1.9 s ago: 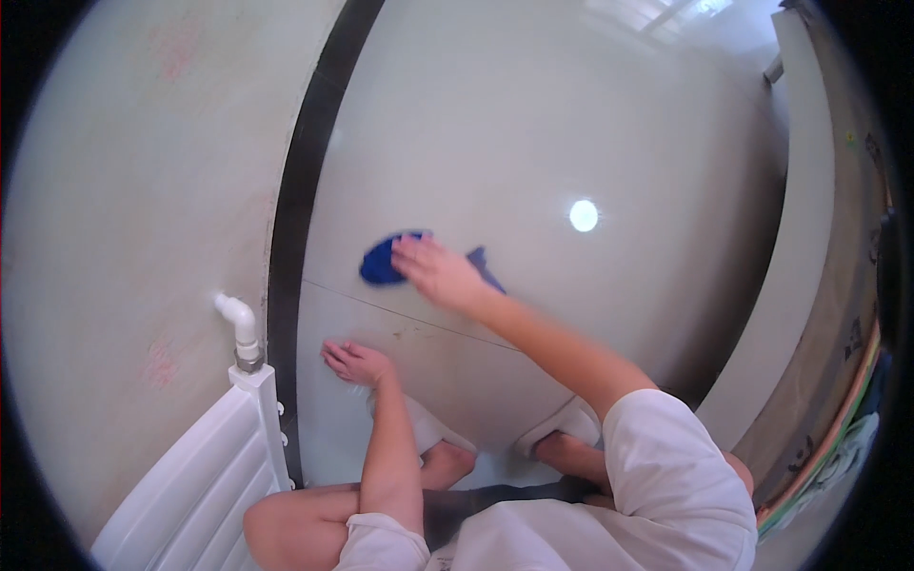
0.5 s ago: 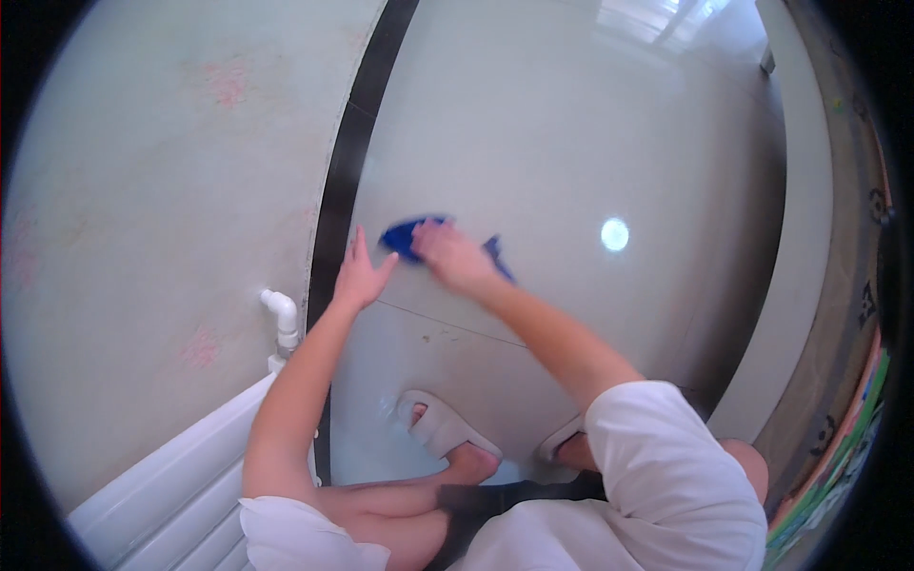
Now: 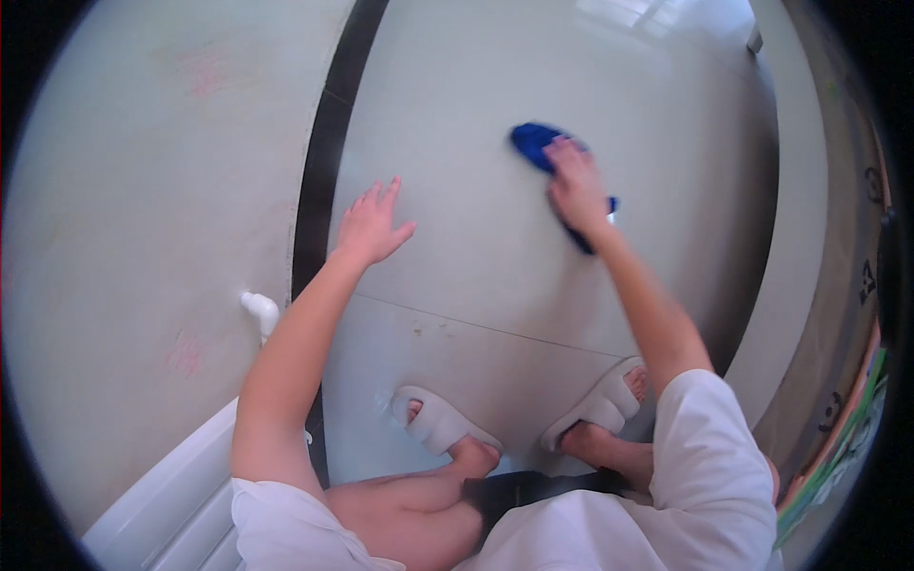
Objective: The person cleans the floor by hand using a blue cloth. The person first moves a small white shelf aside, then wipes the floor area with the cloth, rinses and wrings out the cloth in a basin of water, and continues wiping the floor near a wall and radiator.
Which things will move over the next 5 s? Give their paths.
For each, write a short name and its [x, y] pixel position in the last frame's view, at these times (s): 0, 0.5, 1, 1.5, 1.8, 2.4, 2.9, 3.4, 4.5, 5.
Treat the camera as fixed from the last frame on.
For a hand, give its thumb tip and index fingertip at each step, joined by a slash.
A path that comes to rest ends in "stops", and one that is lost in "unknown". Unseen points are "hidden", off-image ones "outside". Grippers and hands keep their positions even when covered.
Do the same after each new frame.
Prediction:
blue cloth: [566, 180] [698, 294] [682, 300] [510, 302] [592, 338] [584, 327] [613, 434] [605, 288] [550, 261] [678, 301]
left hand: [412, 224]/[393, 178] [440, 232]/[408, 155] [435, 226]/[400, 150] [430, 226]/[404, 149] [433, 230]/[404, 152] [419, 225]/[391, 149] [413, 219]/[387, 145] [401, 214]/[380, 141] [420, 222]/[388, 145] [432, 225]/[397, 145]
right hand: [562, 175]/[550, 147] [697, 284]/[713, 268] [677, 288]/[698, 275] [492, 320]/[503, 287] [579, 330]/[612, 316] [569, 321]/[603, 306] [637, 437]/[634, 448] [591, 287]/[612, 264] [539, 269]/[556, 237] [671, 289]/[697, 275]

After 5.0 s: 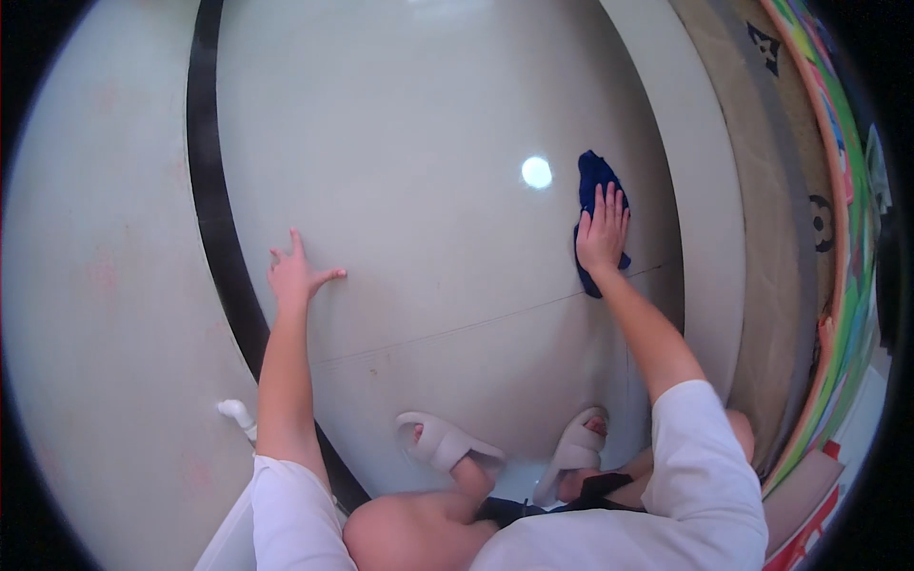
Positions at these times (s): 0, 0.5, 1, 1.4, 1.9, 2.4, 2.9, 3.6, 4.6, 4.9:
blue cloth: [601, 218] [590, 204] [583, 203] [584, 204] [584, 200] [585, 198] [591, 200] [569, 233] [397, 290] [616, 198]
left hand: [345, 276]/[287, 228] [434, 367]/[401, 319] [421, 409]/[363, 385] [431, 395]/[361, 386] [471, 374]/[406, 391] [471, 374]/[406, 392] [400, 423]/[374, 431] unknown
right hand: [589, 212]/[606, 183] [577, 204]/[577, 170] [570, 200]/[571, 168] [569, 199]/[572, 169] [570, 197]/[572, 166] [571, 193]/[573, 164] [575, 194]/[582, 162] [552, 236]/[552, 200] [388, 290]/[375, 263] [607, 182]/[622, 160]

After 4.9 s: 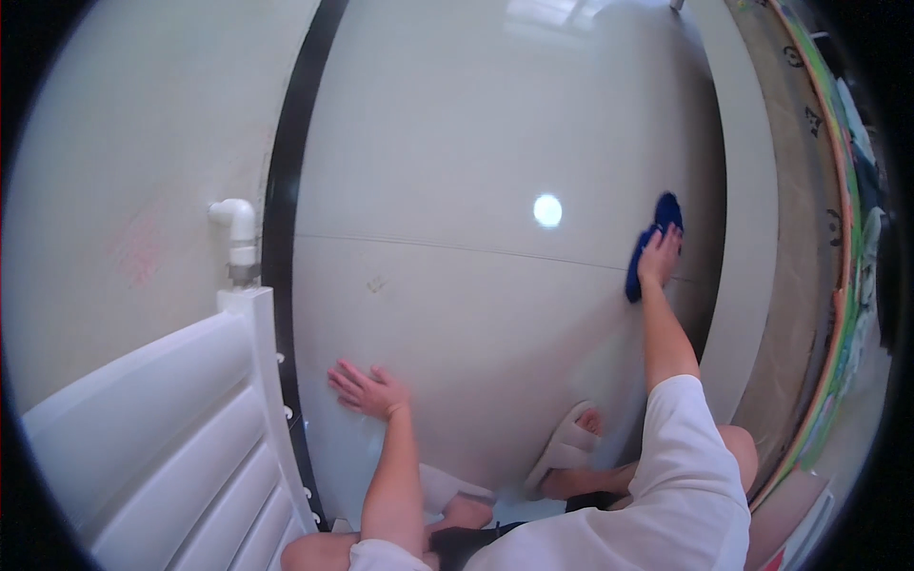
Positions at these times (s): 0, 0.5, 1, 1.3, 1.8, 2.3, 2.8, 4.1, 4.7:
blue cloth: [656, 246] [647, 192] [373, 209] [552, 165] [671, 229] [424, 131] [354, 203] [443, 231] [587, 215]
right hand: [656, 228]/[672, 220] [641, 170]/[656, 163] [365, 223]/[358, 187] [543, 154]/[555, 129] [677, 208]/[690, 215] [405, 131]/[400, 102] [358, 216]/[333, 200] [444, 238]/[433, 209] [583, 209]/[586, 182]

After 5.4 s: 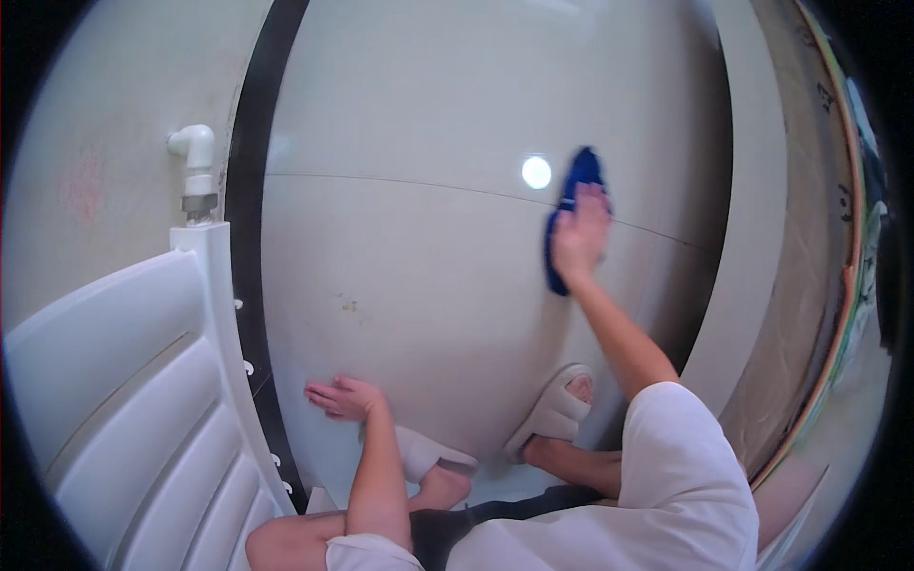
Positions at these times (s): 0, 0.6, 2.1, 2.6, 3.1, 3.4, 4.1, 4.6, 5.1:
blue cloth: [577, 218] [492, 219] [341, 248] [346, 155] [316, 259] [324, 215] [603, 234] [400, 278] [624, 270]
right hand: [565, 214]/[583, 184] [485, 225]/[490, 187] [354, 263]/[325, 247] [333, 159]/[322, 127] [313, 279]/[287, 272] [345, 225]/[313, 219] [598, 230]/[617, 204] [380, 291]/[391, 250] [623, 263]/[643, 244]

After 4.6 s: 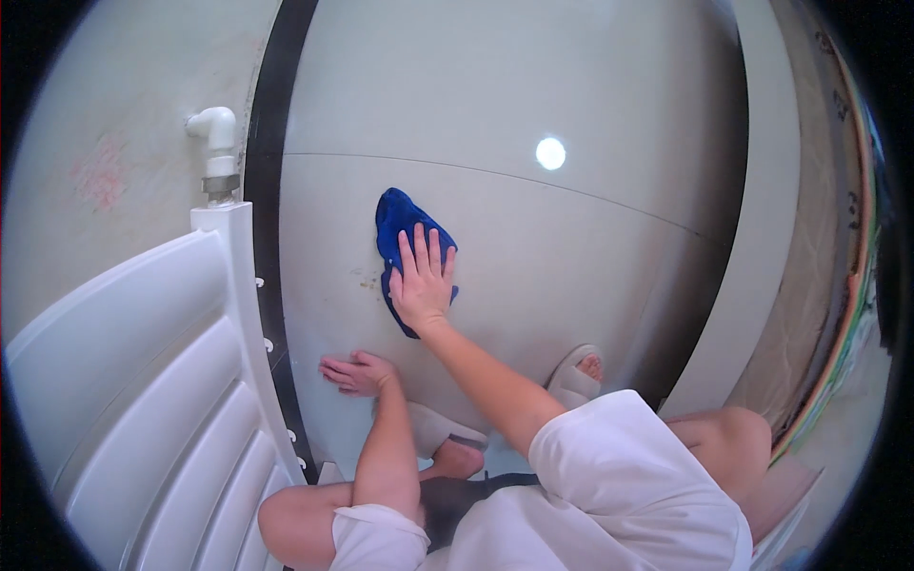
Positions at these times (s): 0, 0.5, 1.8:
blue cloth: [414, 258] [633, 255] [646, 308]
left hand: [353, 353]/[320, 360] [347, 355]/[316, 361] [330, 360]/[304, 366]
right hand: [394, 271]/[406, 231] [632, 248]/[652, 230] [655, 299]/[672, 298]

